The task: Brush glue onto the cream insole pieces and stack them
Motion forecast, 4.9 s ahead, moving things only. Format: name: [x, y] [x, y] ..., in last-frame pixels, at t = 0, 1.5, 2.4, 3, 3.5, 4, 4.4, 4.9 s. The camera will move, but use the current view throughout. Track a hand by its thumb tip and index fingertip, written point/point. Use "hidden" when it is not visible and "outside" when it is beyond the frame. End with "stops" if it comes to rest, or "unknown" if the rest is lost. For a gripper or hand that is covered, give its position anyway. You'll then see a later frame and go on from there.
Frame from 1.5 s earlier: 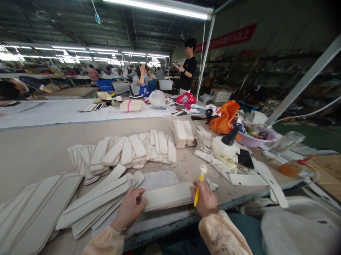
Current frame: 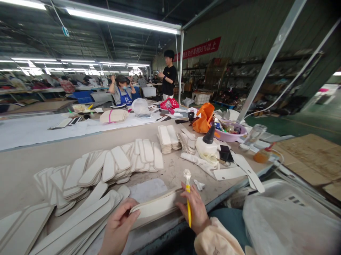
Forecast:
yellow glue brush: [189, 200] [187, 218] [193, 217] [191, 216] [189, 211] [193, 211] [194, 212] [196, 213]
cream insole with white insert: [157, 206] [153, 216] [148, 211] [149, 211] [150, 209] [152, 206] [154, 210] [152, 208]
left hand: [138, 210]/[138, 210] [132, 205]/[129, 200] [125, 195]/[128, 187] [127, 193]/[130, 185] [128, 192]/[129, 185] [133, 191]/[132, 183] stops
right hand: [180, 201]/[181, 198] [177, 217]/[181, 221] [177, 219]/[184, 216] [179, 216]/[183, 216] [179, 213]/[183, 215] [180, 215]/[187, 215] [180, 216]/[187, 214] [183, 214]/[189, 213]

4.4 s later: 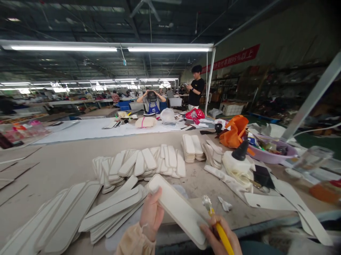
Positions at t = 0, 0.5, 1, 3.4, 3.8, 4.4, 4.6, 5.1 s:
yellow glue brush: [219, 227] [221, 228] [221, 232] [233, 224] [244, 230] [194, 224] [176, 216] [190, 211]
cream insole with white insert: [178, 210] [176, 208] [175, 208] [89, 210] stops
left hand: [163, 187]/[161, 182] [161, 188]/[160, 180] [159, 189]/[160, 182] [117, 254]/[116, 232] [157, 225]/[154, 199] [157, 224]/[153, 199] [158, 224]/[153, 197] [156, 221]/[153, 197]
right hand: [203, 225]/[211, 227] [207, 224]/[213, 226] [205, 228]/[212, 229] [226, 217]/[220, 209] [241, 223]/[231, 213] [186, 216]/[181, 218] [169, 209]/[165, 215] [184, 204]/[181, 209]

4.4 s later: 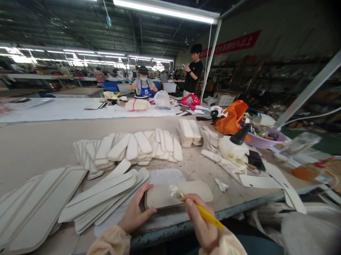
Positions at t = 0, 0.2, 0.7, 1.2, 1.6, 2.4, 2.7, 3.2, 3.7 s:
yellow glue brush: [199, 208] [178, 200] [192, 194] [201, 199] [195, 198] [166, 220] [176, 204] [176, 204] [173, 201]
right hand: [191, 200]/[184, 202] [171, 194]/[165, 200] [185, 188]/[181, 193] [195, 190]/[189, 195] [189, 190]/[186, 196] [162, 212]/[163, 218] [170, 196]/[166, 204] [171, 197]/[167, 205] [166, 194]/[163, 202]

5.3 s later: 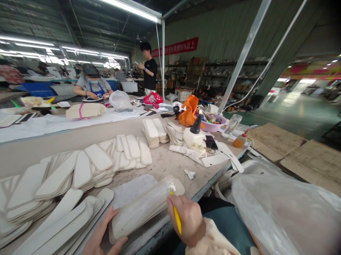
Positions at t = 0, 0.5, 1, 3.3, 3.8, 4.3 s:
yellow glue brush: [175, 210] [173, 200] [176, 206] hidden hidden [183, 182]
off-white insole insert strip: [56, 234] [56, 234] [56, 234] hidden hidden [154, 215]
right hand: [168, 205]/[165, 208] [167, 196]/[164, 196] [169, 200]/[166, 202] unknown

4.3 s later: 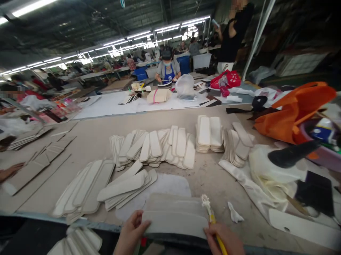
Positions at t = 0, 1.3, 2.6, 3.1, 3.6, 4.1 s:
yellow glue brush: [214, 225] [209, 211] hidden hidden hidden [168, 173]
beige insole backing piece: [176, 203] [176, 206] hidden hidden [139, 187] [152, 195]
off-white insole insert strip: [175, 223] [176, 207] hidden hidden [138, 188] [151, 195]
left hand: [151, 219]/[147, 219] [151, 203]/[150, 207] unknown
right hand: [209, 234]/[206, 235] [205, 209]/[204, 209] unknown

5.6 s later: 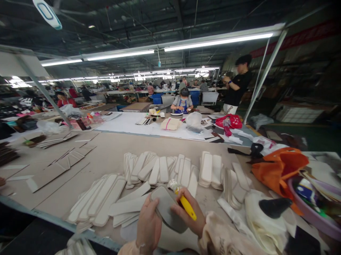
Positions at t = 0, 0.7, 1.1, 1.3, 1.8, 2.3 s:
yellow glue brush: [183, 201] [191, 212] [191, 211] [193, 212] [191, 213] [192, 215]
beige insole backing piece: [169, 209] [156, 209] [158, 208] stops
off-white insole insert strip: [169, 209] [156, 209] [158, 208] stops
left hand: [160, 196]/[160, 187] [135, 195]/[134, 185] [137, 195]/[136, 187] [138, 195]/[137, 187] [147, 196]/[143, 191] [148, 198]/[143, 192]
right hand: [173, 207]/[180, 203] [180, 219]/[187, 214] [183, 220]/[187, 214] [183, 218]/[189, 214] [182, 221]/[187, 215] [187, 224]/[189, 217]

